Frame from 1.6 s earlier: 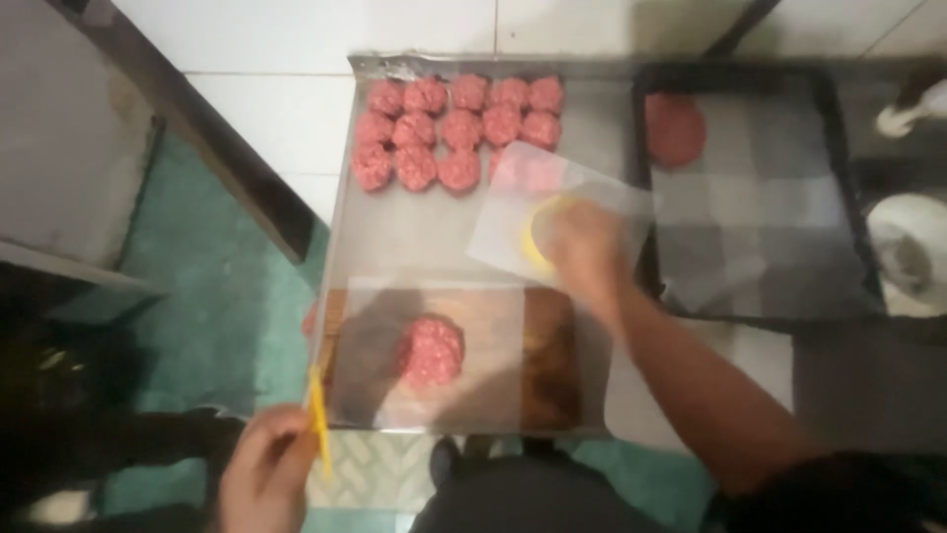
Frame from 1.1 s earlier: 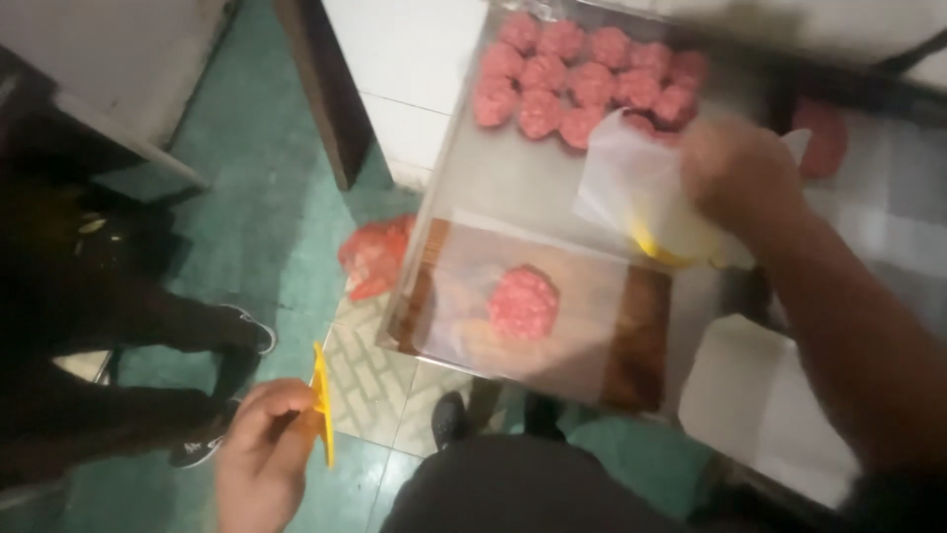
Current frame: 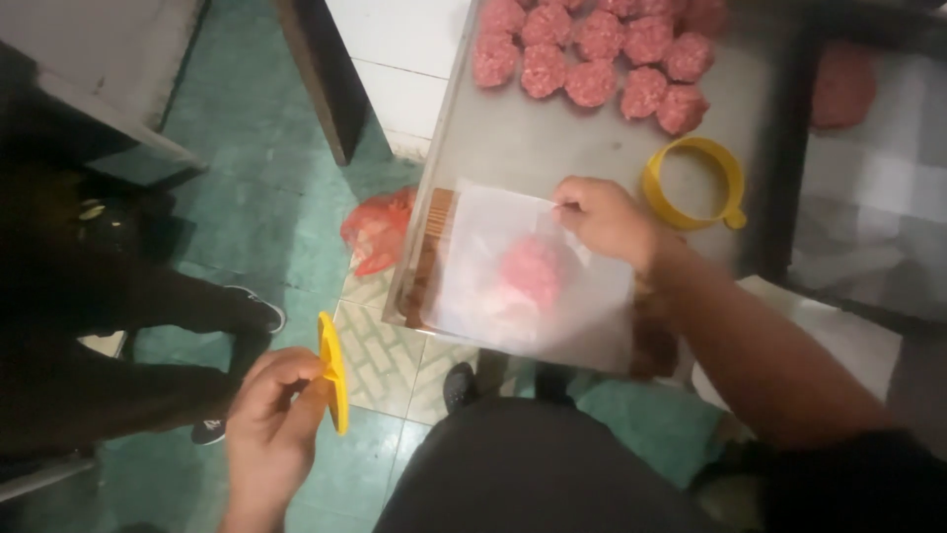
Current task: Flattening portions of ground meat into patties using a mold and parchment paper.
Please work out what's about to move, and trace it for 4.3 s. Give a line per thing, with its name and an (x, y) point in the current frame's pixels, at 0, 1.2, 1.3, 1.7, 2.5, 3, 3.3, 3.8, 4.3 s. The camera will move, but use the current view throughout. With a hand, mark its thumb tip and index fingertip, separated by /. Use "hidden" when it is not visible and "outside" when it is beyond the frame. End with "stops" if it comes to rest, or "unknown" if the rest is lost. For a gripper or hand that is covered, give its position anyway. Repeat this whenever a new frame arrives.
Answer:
yellow press disc: (334, 372) (414, 329) (460, 319) (534, 268) (522, 255) (528, 262) (533, 254) (531, 258) (530, 264)
yellow ring mold: (692, 182) (523, 269) (529, 274) (523, 270) (524, 261) (523, 268) (536, 259) (528, 266) (520, 268)
left hand: (323, 395)/(323, 376) (400, 345)/(406, 330) (451, 323)/(457, 314) (539, 276)/(526, 254) (532, 261)/(526, 279) (526, 279)/(518, 272) (537, 289)/(532, 291) (531, 288)/(524, 287) (528, 270)/(524, 269)
right hand: (563, 215)/(559, 212) (555, 317)/(556, 286) (550, 325)/(558, 290) (545, 316)/(560, 234) (551, 305)/(551, 239) (559, 293)/(558, 281) (555, 296)/(549, 255) (548, 299)/(540, 268) (543, 305)/(557, 252)

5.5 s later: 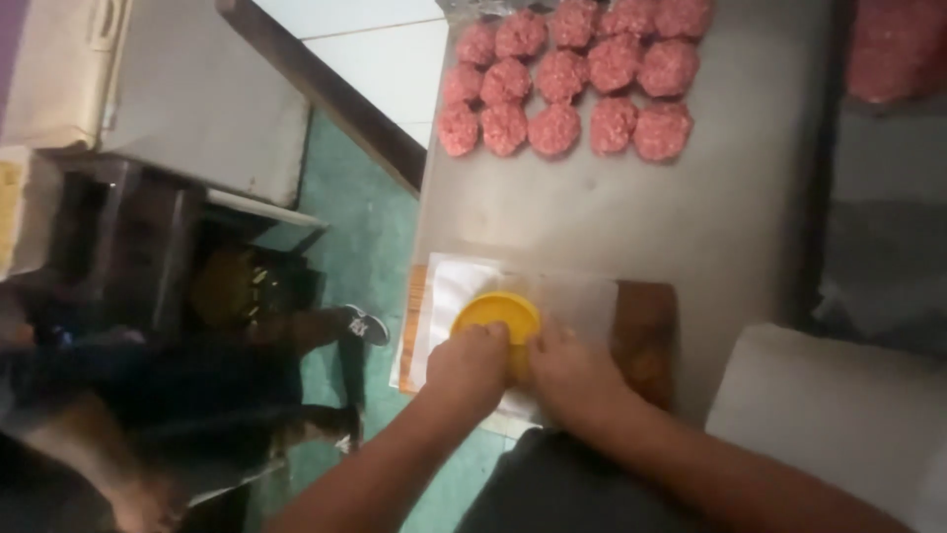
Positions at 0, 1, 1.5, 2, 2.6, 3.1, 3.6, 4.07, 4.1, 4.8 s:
yellow press disc: (496, 332) (486, 351) (494, 338) (494, 343) (495, 342) (492, 344) (496, 346) (501, 334) (500, 334) (494, 345)
yellow ring mold: (496, 336) (491, 347) (683, 208) stops
left hand: (509, 371)/(496, 349) (471, 356)/(453, 322) (523, 366)/(493, 337) (495, 367)/(484, 334) (495, 347)/(488, 339) (498, 354)/(484, 331) (501, 346)/(485, 332) (508, 358)/(486, 318) (508, 350)/(488, 317) (493, 354)/(481, 329)
right hand: (534, 376)/(534, 356) (525, 369)/(515, 357) (691, 267)/(710, 248) (578, 339)/(585, 273) (582, 339)/(590, 276) (581, 335)/(575, 295) stops

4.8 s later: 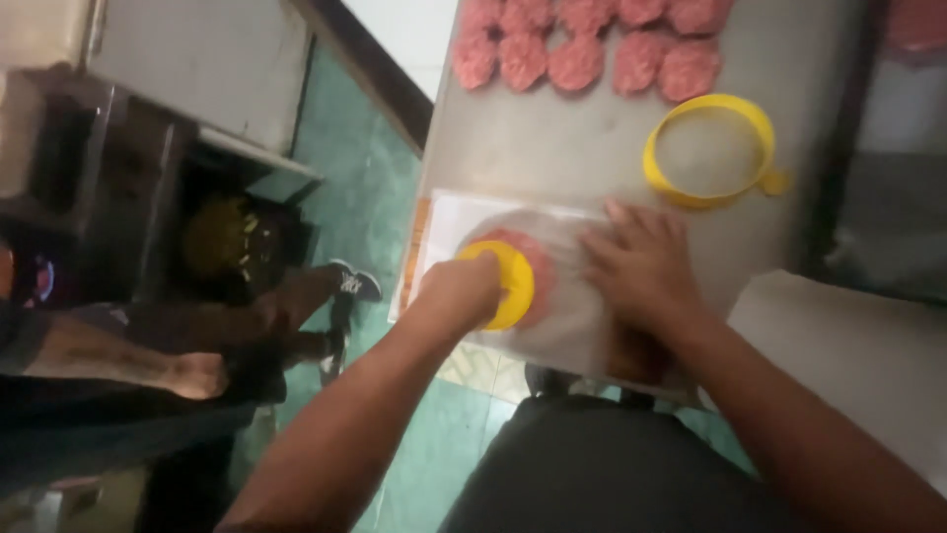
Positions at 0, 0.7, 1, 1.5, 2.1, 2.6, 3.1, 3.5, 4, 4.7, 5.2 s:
yellow press disc: (493, 286) (480, 293) (490, 270) (504, 278) (492, 286) (491, 280) (484, 285) (365, 357) (346, 369) (369, 378) (466, 294)
translucent parchment sheet: (518, 281) (518, 281) (518, 281) (518, 281) (518, 281) (518, 281) (515, 280) (490, 289) (494, 284) (412, 289) (500, 287)
left hand: (492, 294)/(480, 270) (482, 301)/(470, 292) (488, 279)/(476, 266) (502, 286)/(494, 260) (495, 295)/(488, 278) (485, 290)/(476, 278) (482, 298)/(468, 287) (362, 370)/(357, 347) (343, 386)/(336, 372) (363, 394)/(361, 376) (458, 306)/(448, 290)
right hand: (579, 272)/(578, 236) (582, 275)/(581, 233) (583, 275)/(587, 224) (578, 277)/(587, 222) (581, 279)/(590, 222) (581, 278)/(599, 218) (580, 274)/(605, 216) (583, 246)/(580, 252) (576, 249)/(578, 259) (431, 315)/(445, 331) (536, 239)/(550, 227)

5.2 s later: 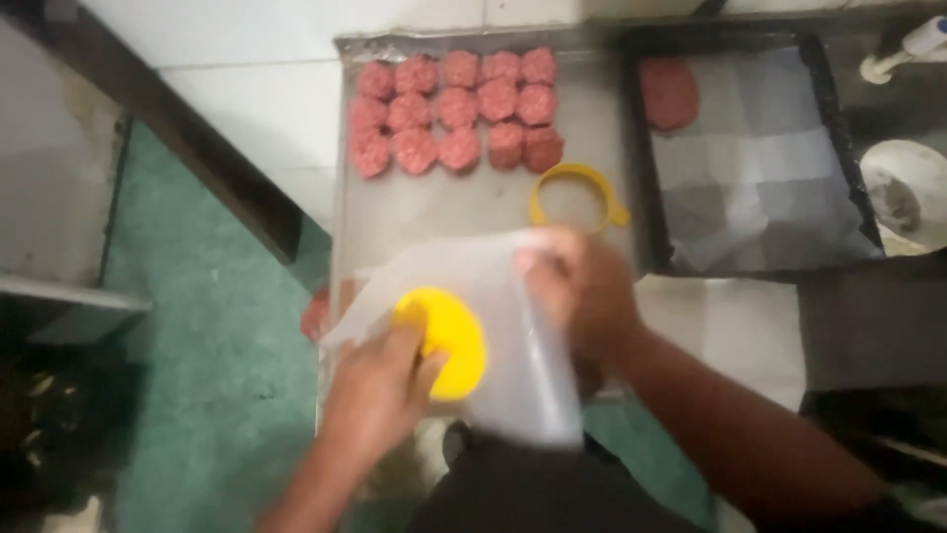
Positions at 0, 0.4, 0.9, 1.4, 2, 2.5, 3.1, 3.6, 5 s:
yellow press disc: (440, 343) (557, 202) (565, 199) stops
translucent parchment sheet: (473, 326) (581, 201) stops
translucent parchment sheet: (461, 329) (461, 329) (454, 331) (447, 338) (439, 337) (360, 384) (371, 362) (471, 334) (499, 305)
ground meat portion: (449, 334) (449, 334) (449, 334) (452, 335) (428, 353) (353, 394) (268, 424) (251, 453) (703, 270)
left hand: (434, 357)/(415, 346) (560, 206)/(546, 198) (418, 315)/(401, 304) (360, 455)/(351, 434) (409, 427)/(399, 392) (322, 360)/(382, 324) (174, 433)/(280, 344) (148, 497)/(238, 400) (675, 245)/(683, 236)
right hand: (518, 263)/(524, 253) (642, 152)/(661, 124) (506, 311)/(497, 273) (514, 298)/(516, 290) (494, 336)/(524, 300) (367, 360)/(380, 331) (426, 337)/(436, 256) (540, 292)/(548, 240) (674, 286)/(663, 255)

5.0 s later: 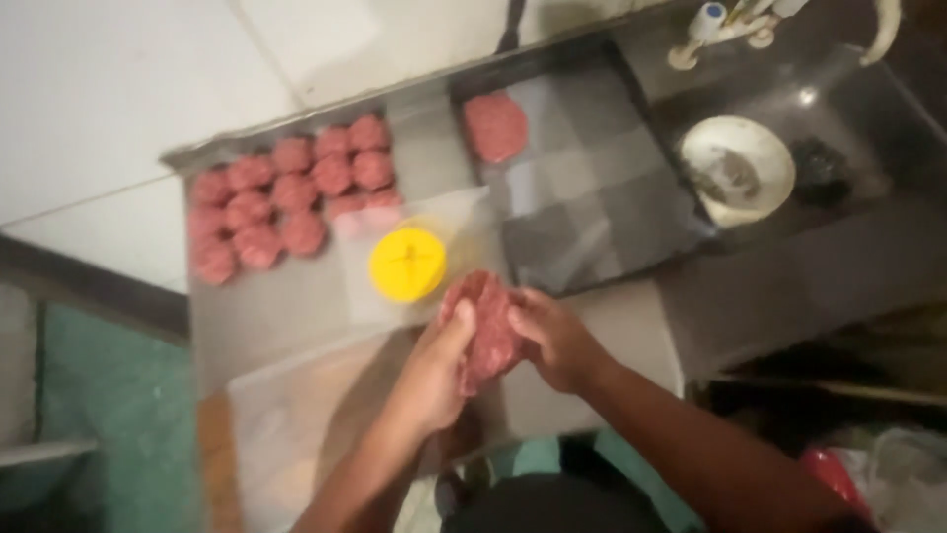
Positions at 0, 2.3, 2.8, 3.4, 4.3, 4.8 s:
yellow press disc: (408, 262) (408, 262) (408, 262) (408, 262) (409, 249) (223, 419)
ground meat portion: (485, 330) (561, 95) stops
ground meat portion: (303, 232) (307, 220) (200, 333) (253, 368) (317, 412) (317, 412)
left hand: (462, 309)/(488, 288) (335, 227)/(320, 205) (162, 323)/(184, 280) (362, 385)/(339, 353) (406, 253)/(402, 246) (210, 442)/(207, 429)
right hand: (504, 334)/(493, 304) (851, 439)/(870, 403) (559, 412)/(555, 377) (432, 470)/(389, 412) (418, 446)/(388, 410) (429, 300)/(424, 290)

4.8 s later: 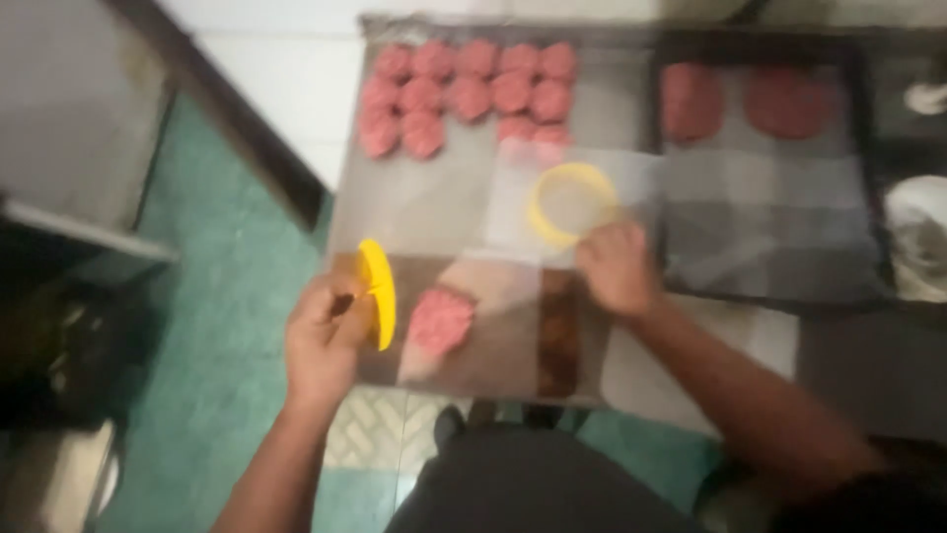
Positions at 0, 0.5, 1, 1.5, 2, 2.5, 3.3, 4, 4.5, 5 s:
yellow press disc: (377, 295) (260, 403) (275, 409) (281, 425) (336, 407) (444, 320) (436, 313) (441, 294) (438, 293) (447, 317)
yellow ring mold: (573, 204) (573, 204) (573, 204) (581, 202) (448, 325) (445, 321) (437, 314) (439, 314) (441, 309) (444, 323)
translucent parchment sheet: (573, 204) (446, 233) (455, 318) stops
left hand: (366, 310)/(366, 297) (258, 413)/(255, 402) (271, 421)/(269, 407) (275, 439)/(274, 426) (329, 423)/(329, 405) (452, 325)/(435, 313) (437, 312)/(434, 334) (459, 327)/(453, 336) (454, 312)/(445, 329) (450, 325)/(439, 323)
right hand: (585, 263)/(585, 252) (456, 296)/(434, 278) (459, 386)/(442, 369) (594, 242)/(608, 240) (484, 365)/(472, 318) (479, 330)/(469, 285) (472, 345)/(464, 288) (469, 327)/(470, 274) (459, 327)/(473, 276) (480, 349)/(472, 302)

